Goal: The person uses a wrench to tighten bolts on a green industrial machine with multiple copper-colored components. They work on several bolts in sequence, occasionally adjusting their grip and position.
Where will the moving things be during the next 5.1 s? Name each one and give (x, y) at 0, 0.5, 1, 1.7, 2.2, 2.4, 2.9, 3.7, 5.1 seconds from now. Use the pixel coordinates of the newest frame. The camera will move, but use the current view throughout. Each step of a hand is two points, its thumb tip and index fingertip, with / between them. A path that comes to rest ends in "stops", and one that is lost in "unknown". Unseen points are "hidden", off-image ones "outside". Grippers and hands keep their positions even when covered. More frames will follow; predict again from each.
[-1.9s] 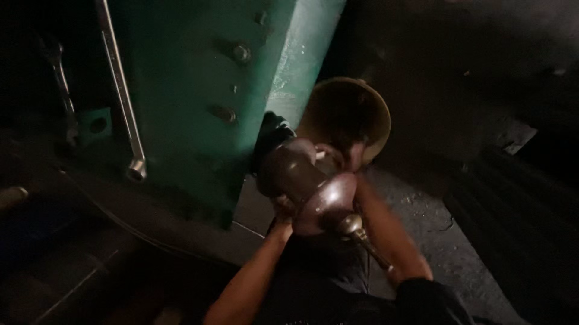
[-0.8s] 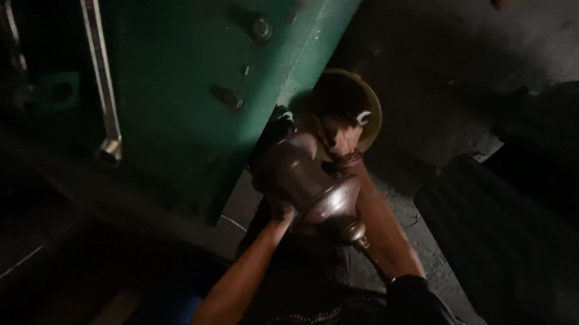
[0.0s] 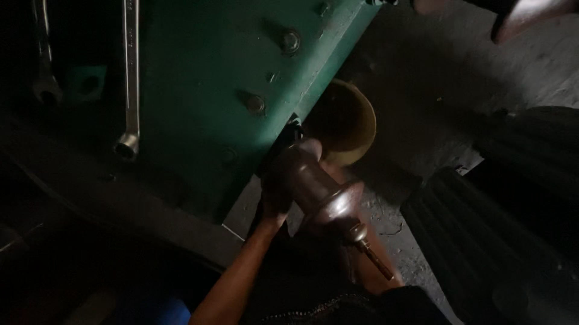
small silver open-ended wrench: hidden hidden hidden (338, 135) hidden hidden hidden (350, 140) (349, 116)
right hand: (302, 186)/(306, 177) (310, 176)/(315, 165) (305, 141)/(311, 129) (315, 140)/(316, 131) (300, 176)/(302, 166) (300, 174)/(303, 163) (302, 168)/(306, 158) (325, 147)/(331, 136) (332, 140)/(330, 131)

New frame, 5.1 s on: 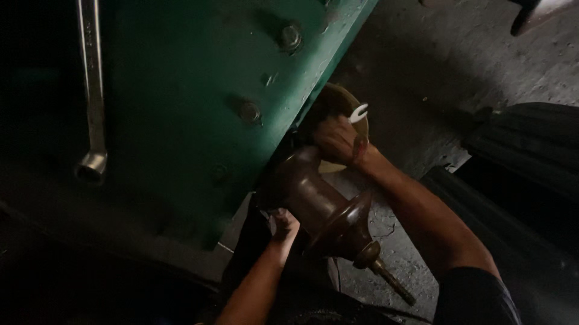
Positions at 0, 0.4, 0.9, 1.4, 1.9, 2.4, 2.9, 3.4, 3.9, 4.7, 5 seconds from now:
small silver open-ended wrench: (337, 126) (340, 127) (343, 128) (347, 129) (345, 133) (344, 137) (343, 141) (345, 148) (348, 156) (343, 130) (345, 137)
right hand: (321, 152)/(318, 142) (307, 162)/(313, 149) (315, 245)/(318, 229) (327, 141)/(319, 139) (309, 162)/(316, 155) (316, 220)/(322, 210) (322, 161)/(326, 148) (307, 200)/(312, 191) (324, 164)/(327, 152) (321, 150)/(328, 137) (305, 178)/(313, 166)

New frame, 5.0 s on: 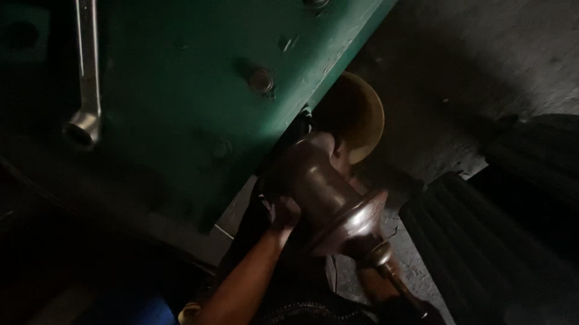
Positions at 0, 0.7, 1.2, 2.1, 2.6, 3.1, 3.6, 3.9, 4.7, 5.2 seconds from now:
small silver open-ended wrench: (356, 128) (360, 143) (357, 119) (363, 129) (366, 133) (370, 126) (365, 124) (360, 140) hidden hidden
right hand: (309, 167)/(319, 155) (330, 136)/(342, 124) (329, 138)/(338, 130) (317, 180)/(325, 174) (340, 147)/(350, 139) (346, 142)/(349, 135) (327, 141)/(343, 135) (323, 147)/(340, 142) (301, 172)/(314, 164) (303, 178)/(314, 165)

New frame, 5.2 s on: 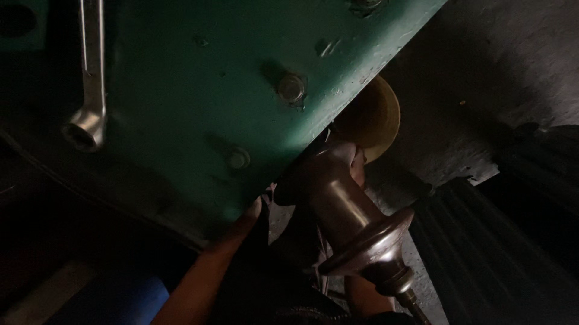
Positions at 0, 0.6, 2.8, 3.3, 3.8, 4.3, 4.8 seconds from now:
small silver open-ended wrench: hidden hidden hidden (377, 137) (374, 143) (377, 71) (358, 75)
right hand: (310, 175)/(323, 163) (313, 183)/(326, 168) (342, 201)/(355, 197) (342, 136)/(358, 139) (347, 140)/(352, 130) (355, 86)/(361, 71) (336, 98)/(336, 83)

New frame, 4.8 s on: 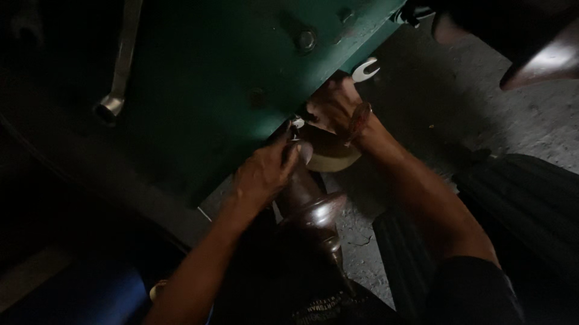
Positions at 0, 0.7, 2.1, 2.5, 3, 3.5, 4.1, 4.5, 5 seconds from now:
small silver open-ended wrench: (336, 95) (374, 83) hidden hidden (241, 180) (258, 168) (375, 191) (393, 58) (373, 44)
left hand: (297, 151)/(286, 136) (296, 140)/(294, 119) (205, 206)/(211, 193) (211, 204)/(217, 191) (225, 191)/(233, 200) (230, 213)/(230, 220) (297, 187)/(307, 167) (367, 37)/outside (353, 23)/outside
right hand: (316, 112)/(317, 100) (346, 98)/(346, 76) (247, 145)/(237, 154) (254, 140)/(261, 127) (258, 151)/(244, 146) (264, 150)/(252, 163) (369, 195)/(372, 188) (396, 56)/(395, 34) (415, 33)/(416, 14)

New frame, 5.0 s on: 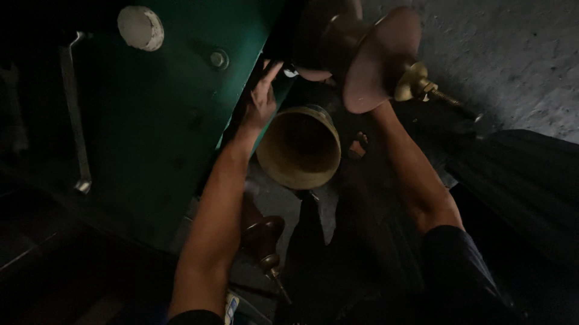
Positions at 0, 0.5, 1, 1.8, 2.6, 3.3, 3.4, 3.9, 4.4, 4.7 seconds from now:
small silver open-ended wrench: (306, 77) (282, 88) (304, 81) (309, 77) (305, 86) (306, 85) (311, 88) (307, 78) (308, 74) (310, 74)
left hand: (274, 69)/(290, 40) (278, 56)/(284, 32) (284, 70)/(287, 41) (283, 61)/(265, 26) (290, 43)/(266, 19) (285, 43)/(263, 22) (285, 43)/(259, 17) (278, 48)/(259, 26) (282, 48)/(261, 29) (289, 41)/(266, 12)
right hand: (338, 59)/(335, 44) (272, 83)/(271, 76) (315, 60)/(308, 45) (301, 70)/(298, 54) (298, 73)/(288, 39) (307, 70)/(295, 51) (305, 76)/(295, 53) (305, 66)/(304, 31) (317, 62)/(312, 46) (306, 60)/(310, 47)

